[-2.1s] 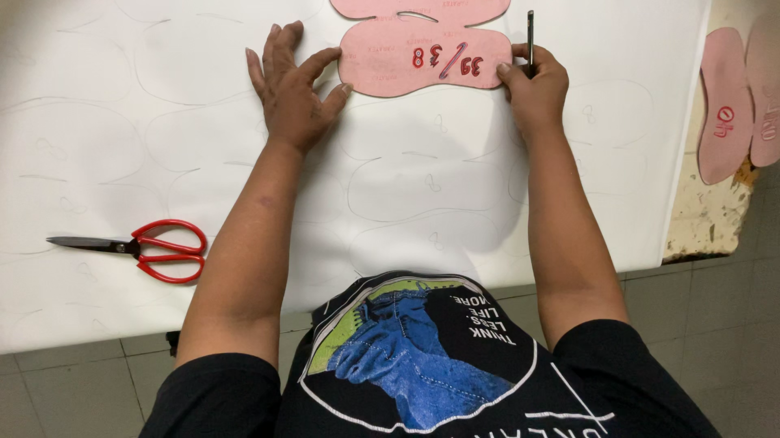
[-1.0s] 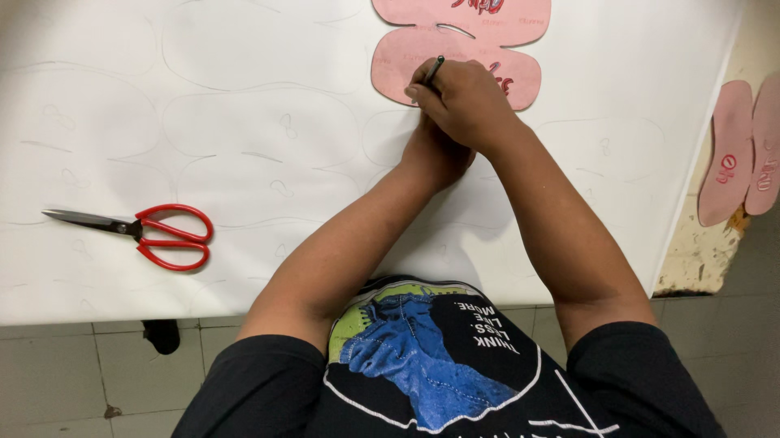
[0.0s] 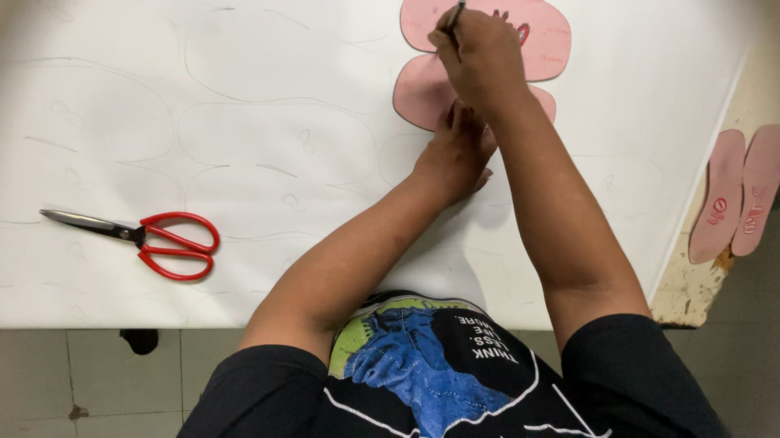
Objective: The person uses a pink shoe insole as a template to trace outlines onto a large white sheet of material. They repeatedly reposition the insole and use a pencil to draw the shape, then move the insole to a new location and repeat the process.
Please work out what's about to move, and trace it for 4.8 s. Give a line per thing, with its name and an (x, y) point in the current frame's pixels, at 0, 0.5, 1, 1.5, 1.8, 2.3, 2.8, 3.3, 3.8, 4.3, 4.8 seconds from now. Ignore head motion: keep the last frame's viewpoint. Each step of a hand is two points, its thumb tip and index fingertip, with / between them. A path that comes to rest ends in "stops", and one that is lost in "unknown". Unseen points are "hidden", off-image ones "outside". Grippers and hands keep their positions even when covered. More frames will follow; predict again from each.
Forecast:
pink double insole template marked 39/38: (480, 66) (480, 66) (480, 66) (480, 66) (480, 66) (480, 66) (480, 66) (480, 66) (475, 74) (611, 121) (618, 98)
dark pencil: (452, 21) outside (606, 69) (603, 127) (557, 149) (533, 130) (525, 60) (517, 60) (591, 108) (703, 183) (719, 146)
left hand: (485, 172)/(493, 122) (487, 174)/(496, 123) (491, 179)/(501, 127) (494, 168)/(499, 133) (511, 98)/(486, 114) (492, 104)/(488, 108) (482, 124)/(494, 108) (484, 123)/(492, 110) (489, 117)/(496, 102) (481, 117)/(474, 88) (518, 126)/(515, 98)
right hand: (432, 30)/(445, 31) outside (588, 65)/(587, 69) (589, 121)/(585, 123) (540, 141)/(539, 142) (512, 122)/(510, 123) (509, 55)/(502, 56) (502, 58)/(497, 61) (563, 120)/(565, 117) (660, 182)/(679, 179) (683, 158)/(699, 151)

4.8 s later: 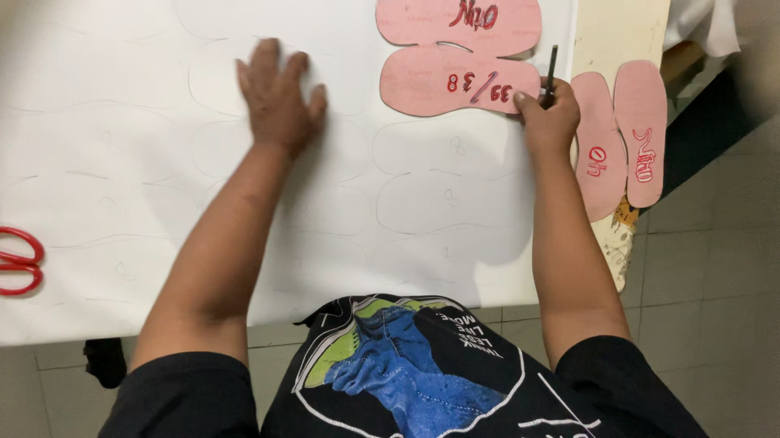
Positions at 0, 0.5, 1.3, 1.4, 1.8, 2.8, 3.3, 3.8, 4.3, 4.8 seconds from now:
dark pencil: (551, 75) (544, 79) (546, 78) (539, 79) (529, 48) (411, 23) outside outside (542, 44) (536, 108)
left hand: (320, 88)/(303, 59) (390, 110)/(380, 75) (389, 108)/(382, 77) (385, 110)/(382, 80) (457, 140)/(442, 105) (462, 145)/(451, 104) (462, 141)/(454, 86) (465, 145)/(454, 92) (469, 148)/(458, 97) (463, 81)/(449, 99)
right hand: (519, 96)/(536, 85) (514, 98)/(532, 81) (515, 97)/(532, 86) (513, 100)/(532, 91) (509, 67)/(520, 66) (394, 31)/(402, 32) outside outside (523, 44)/(521, 48) (518, 103)/(518, 106)

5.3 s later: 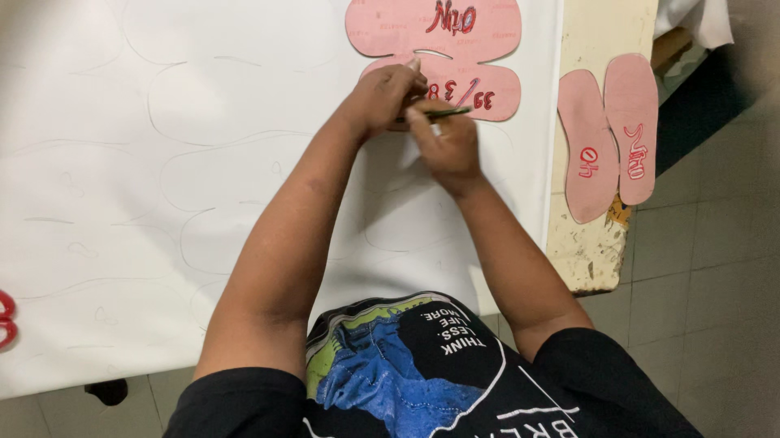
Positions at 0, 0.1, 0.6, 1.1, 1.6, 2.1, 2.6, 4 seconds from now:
pink double insole template marked 39/38: (435, 56) (435, 56) (435, 56) (435, 56) (420, 71) (243, 175) (242, 174) (95, 255)
dark pencil: (439, 113) (486, 85) (466, 36) (495, 38) (534, 81) (495, 77) (498, 52) (275, 111)
left hand: (414, 60)/(425, 89) (419, 79)/(422, 97) (419, 105)/(423, 99) (416, 106)/(417, 100) (374, 126)/(371, 117) (227, 243)/(195, 235) (223, 240)/(191, 232) (50, 344)/(29, 338)
right hand: (415, 115)/(412, 116) (460, 76)/(457, 83) (448, 33)/(448, 39) (482, 30)/(472, 45) (527, 70)/(519, 78) (465, 87)/(467, 81) (466, 65)/(470, 61) (232, 114)/(239, 110)

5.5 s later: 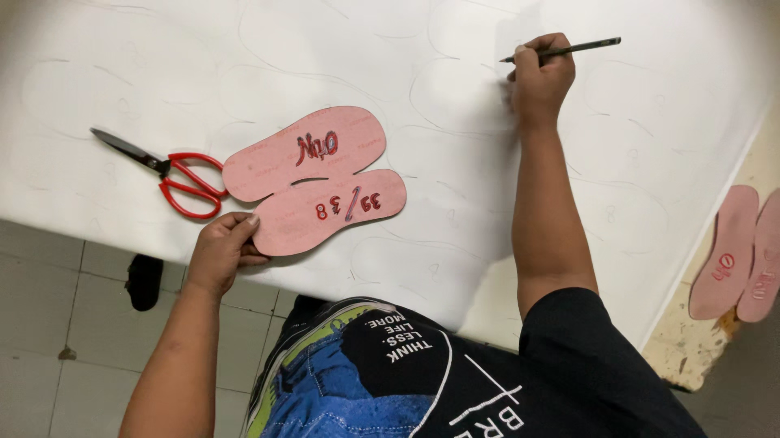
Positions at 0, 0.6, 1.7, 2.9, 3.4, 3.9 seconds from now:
pink double insole template marked 39/38: (314, 181) (304, 178) (290, 176) (245, 197) (238, 194) (230, 191)
dark pencil: (561, 50) (380, 37) outside (272, 179) hidden hidden
left hand: (254, 217)/(262, 222) (251, 214)/(256, 220) (245, 212)/(253, 220) (116, 260)/(105, 257) unknown
right hand: (523, 44)/(526, 44) (347, 39)/(350, 38) outside (276, 196)/(276, 179) unknown

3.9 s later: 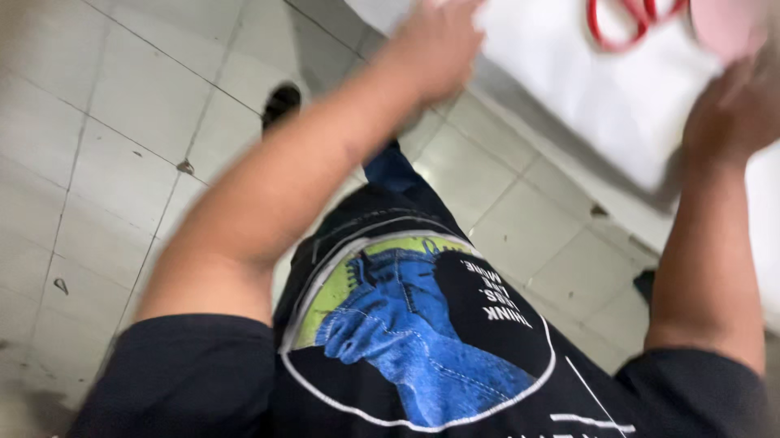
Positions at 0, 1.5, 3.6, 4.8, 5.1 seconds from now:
dark pencil: hidden (570, 41) hidden outside (767, 144)
right hand: (735, 81)/(740, 56) (561, 60)/(621, 48) unknown

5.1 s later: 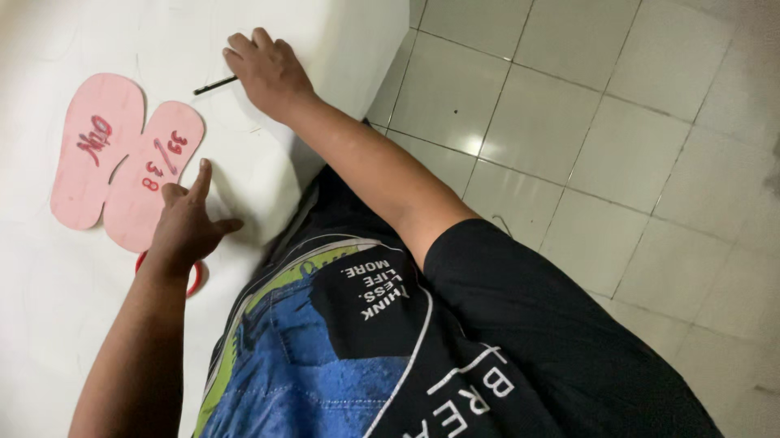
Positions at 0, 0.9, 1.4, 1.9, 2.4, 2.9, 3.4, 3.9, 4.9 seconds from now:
dark pencil: (218, 84) (230, 29) (229, 245) (219, 330) (222, 321) (222, 326) (224, 333) (238, 331) (234, 349)
left hand: (241, 230)/(205, 162) (274, 192)/(243, 171) (271, 283)/(238, 274) (288, 381)/(265, 399) (225, 429)/outside (254, 432)/outside (221, 388)/(182, 403) (230, 393)/(200, 387) (232, 413)/(202, 390)
right hand: (235, 57)/(214, 40) (232, 29)/(225, 21) (231, 235)/(221, 242) (230, 321)/(206, 347) (235, 314)/(206, 341) (236, 320)/(207, 345) (237, 326)/(206, 348) (246, 321)/(215, 344) (233, 336)/(199, 354)

